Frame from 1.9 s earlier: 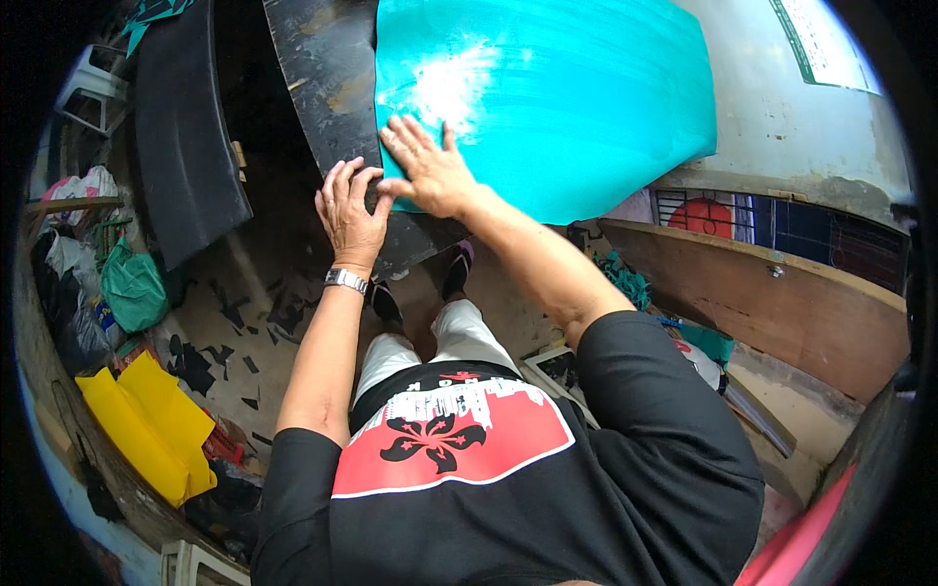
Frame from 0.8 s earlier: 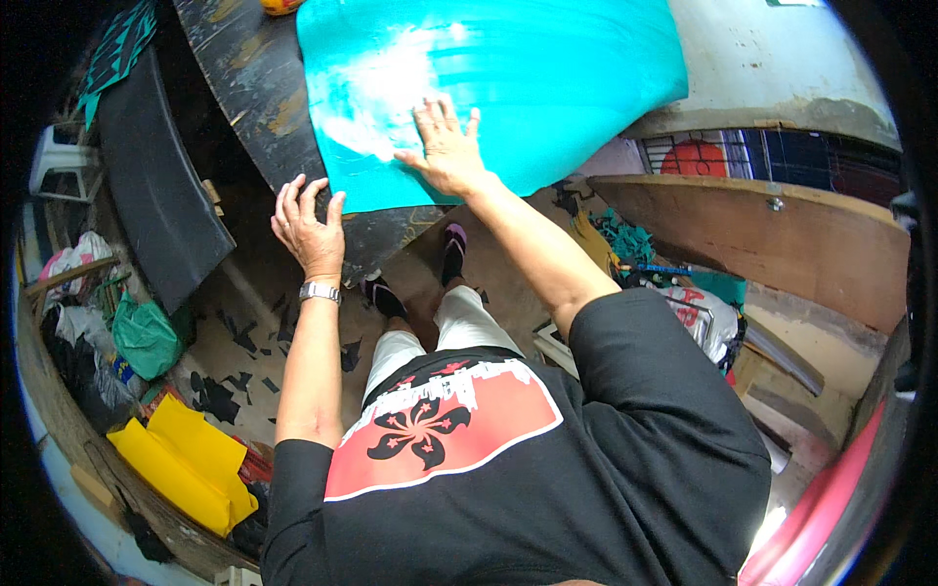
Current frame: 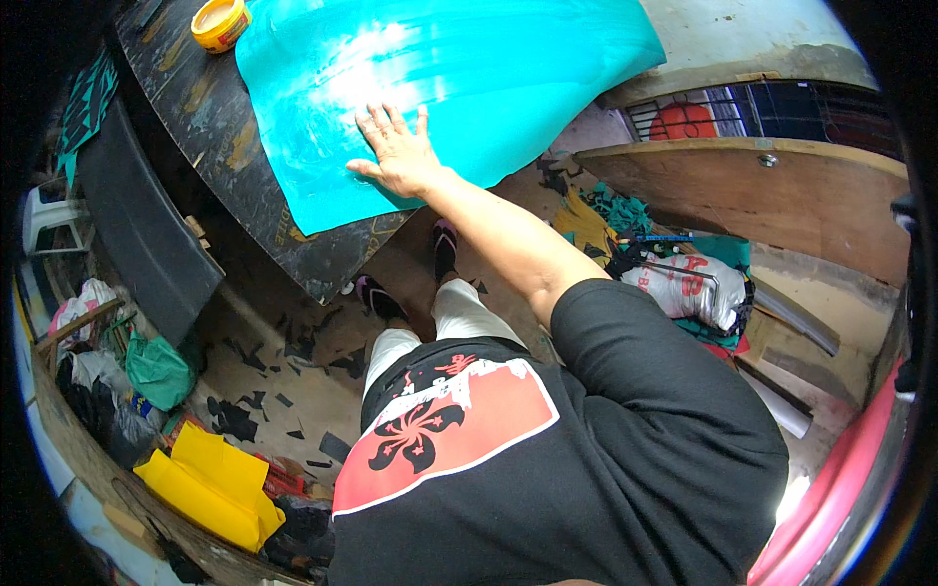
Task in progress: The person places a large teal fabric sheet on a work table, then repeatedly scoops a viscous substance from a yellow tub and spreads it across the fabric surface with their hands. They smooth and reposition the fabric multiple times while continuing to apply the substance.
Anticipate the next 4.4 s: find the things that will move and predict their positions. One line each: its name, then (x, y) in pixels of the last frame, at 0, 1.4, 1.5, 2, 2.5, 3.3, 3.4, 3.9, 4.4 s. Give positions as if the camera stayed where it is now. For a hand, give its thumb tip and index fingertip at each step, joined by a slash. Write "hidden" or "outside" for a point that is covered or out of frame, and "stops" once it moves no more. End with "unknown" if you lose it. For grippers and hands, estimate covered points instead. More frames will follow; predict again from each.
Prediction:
large teal fabric sheet: (425, 91) (425, 91) (425, 91) (425, 91) (425, 91) (451, 75) (454, 78) (464, 61) (487, 59)
left hand: (367, 456)/(358, 451) (357, 453)/(348, 448) (356, 453)/(347, 448) (263, 373)/(252, 359) (293, 170)/(279, 149) (263, 180)/(258, 172) (266, 180)/(261, 169) (300, 211)/(285, 194) (315, 202)/(297, 174)
right hand: (348, 169)/(360, 113) (348, 169)/(359, 113) (348, 169)/(359, 114) (342, 171)/(354, 113) (419, 127)/(432, 83) (506, 57)/(537, 39) (505, 55)/(537, 34) (434, 112)/(462, 70) (477, 75)/(478, 39)

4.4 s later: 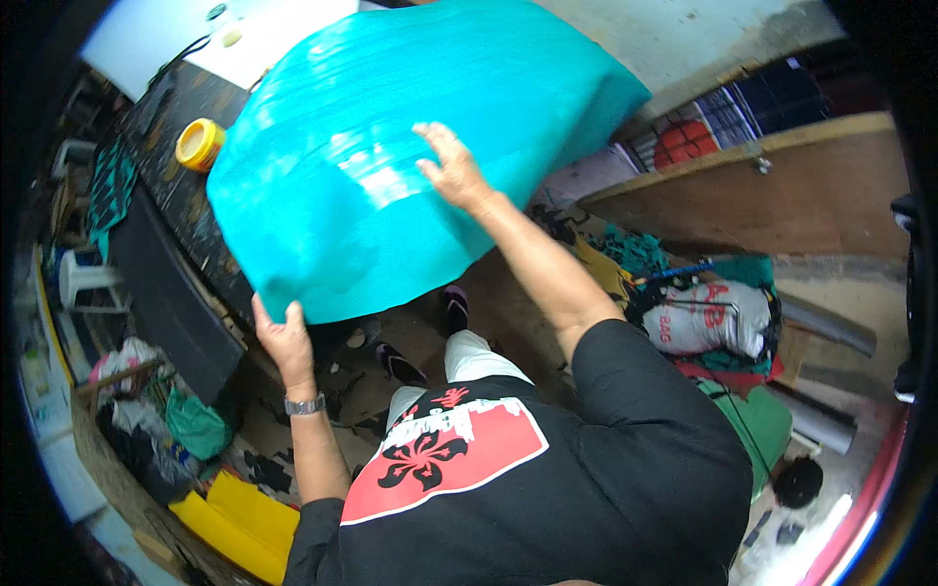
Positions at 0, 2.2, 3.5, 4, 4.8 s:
large teal fabric sheet: (407, 154) (750, 41) hidden (686, 133) (497, 230)
left hand: (292, 301)/(274, 279) (542, 190)/(536, 177) (392, 349)/(390, 343) (504, 253)/(493, 215) (386, 368)/(380, 361)

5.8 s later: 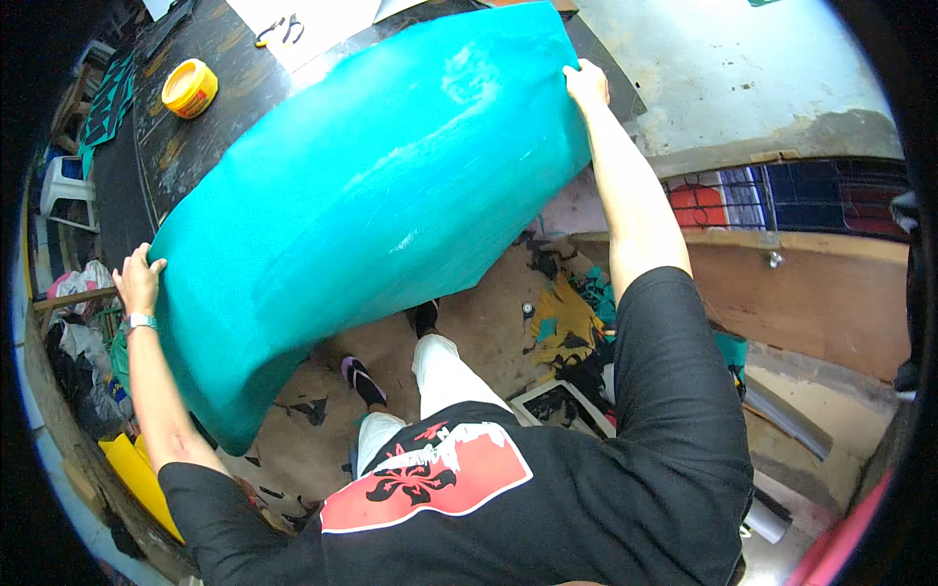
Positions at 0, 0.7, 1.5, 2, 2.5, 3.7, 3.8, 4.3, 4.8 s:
yellow tub: (189, 88) (189, 88) (189, 88) (203, 88) (270, 61) stops
left hand: (159, 267)/(145, 247) (201, 197)/(186, 184) (215, 186)/(197, 168) (215, 183)/(209, 164) (227, 178)/(208, 164) (214, 195)/(194, 175) (209, 200)/(189, 179) (203, 207)/(183, 188) (212, 199)/(190, 180)
right hand: (562, 68)/(572, 63) (592, 66)/(624, 49) (177, 108)/(183, 53) (190, 101)/(200, 55) (244, 70)/(237, 23) (561, 24)/(518, 35) (553, 38)/(560, 45) (528, 72)/(539, 43) (442, 90)/(455, 48)

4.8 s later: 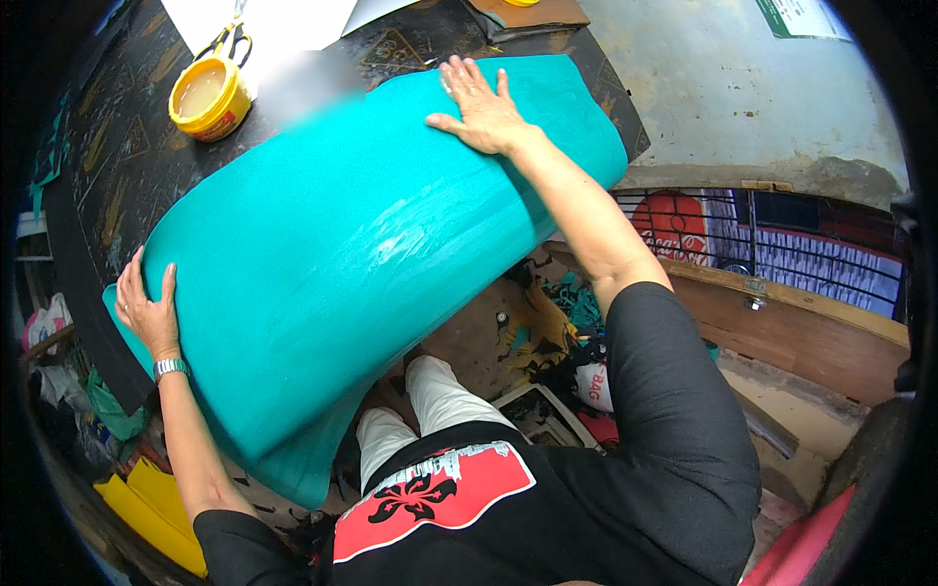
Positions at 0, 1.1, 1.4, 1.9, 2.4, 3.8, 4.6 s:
left hand: (167, 267)/(139, 249) (183, 251)/(152, 236) (180, 253)/(147, 235) unknown
right hand: (428, 122)/(444, 66) (201, 95)/(228, 62) (213, 77)/(244, 84) (506, 124)/(534, 90) (219, 301)/(209, 221) (502, 132)/(531, 96) (210, 396)/(194, 324)

